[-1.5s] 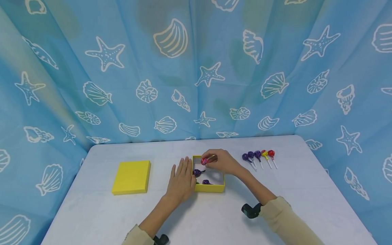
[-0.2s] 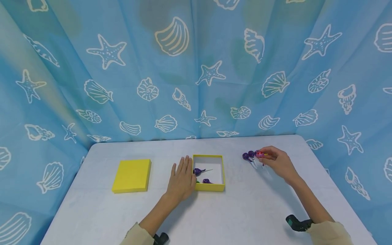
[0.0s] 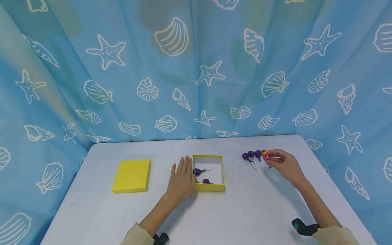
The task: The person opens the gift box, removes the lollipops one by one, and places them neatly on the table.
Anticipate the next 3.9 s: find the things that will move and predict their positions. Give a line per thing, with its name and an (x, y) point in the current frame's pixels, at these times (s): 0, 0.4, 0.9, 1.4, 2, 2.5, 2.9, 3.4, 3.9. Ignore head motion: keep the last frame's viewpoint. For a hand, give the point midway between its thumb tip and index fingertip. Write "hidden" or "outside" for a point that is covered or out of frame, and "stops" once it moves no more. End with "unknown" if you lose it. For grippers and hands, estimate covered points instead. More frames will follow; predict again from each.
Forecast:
pink lollipop: (267, 158) (279, 167) (281, 174) stops
right hand: (267, 155) (277, 163) (280, 170) (280, 171) (280, 171) (282, 168) (273, 160) (238, 154) (211, 159)

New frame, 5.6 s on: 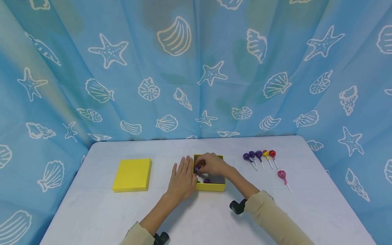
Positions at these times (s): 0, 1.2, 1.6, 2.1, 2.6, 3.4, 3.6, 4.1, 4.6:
purple lollipop: (198, 169) (230, 153) (251, 155) (269, 160) (273, 163) (272, 167) stops
right hand: (200, 168) (230, 152) (251, 153) (270, 157) (273, 162) (271, 164) (271, 165) (271, 166) (270, 162)

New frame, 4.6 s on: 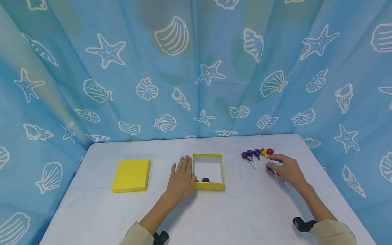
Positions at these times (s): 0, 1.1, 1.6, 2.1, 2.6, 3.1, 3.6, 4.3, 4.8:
purple lollipop: (206, 180) (206, 180) (206, 180) (205, 180) (202, 176) (202, 170) (218, 156) (258, 162) (264, 166)
right hand: (268, 160) (215, 165) (207, 173) (205, 176) (202, 176) (201, 168) (217, 155) (257, 160) (262, 164)

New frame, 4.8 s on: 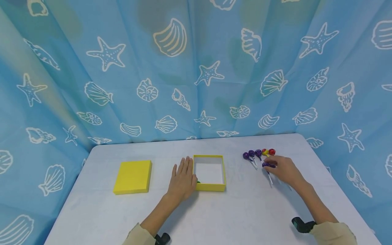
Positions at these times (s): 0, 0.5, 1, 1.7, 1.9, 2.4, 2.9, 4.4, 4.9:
right hand: (264, 164) (264, 165) (264, 167) (254, 163) (241, 164) (213, 168) (202, 175) (201, 178) (200, 179)

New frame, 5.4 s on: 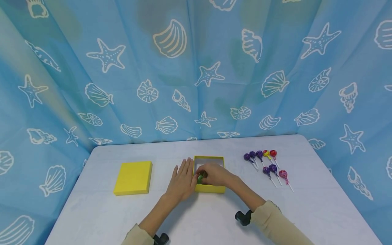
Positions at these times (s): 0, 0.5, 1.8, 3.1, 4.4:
green lollipop: (200, 178) (200, 172) (231, 155) (259, 167) (259, 171)
right hand: (201, 177) (201, 170) (231, 154) (258, 163) (258, 168)

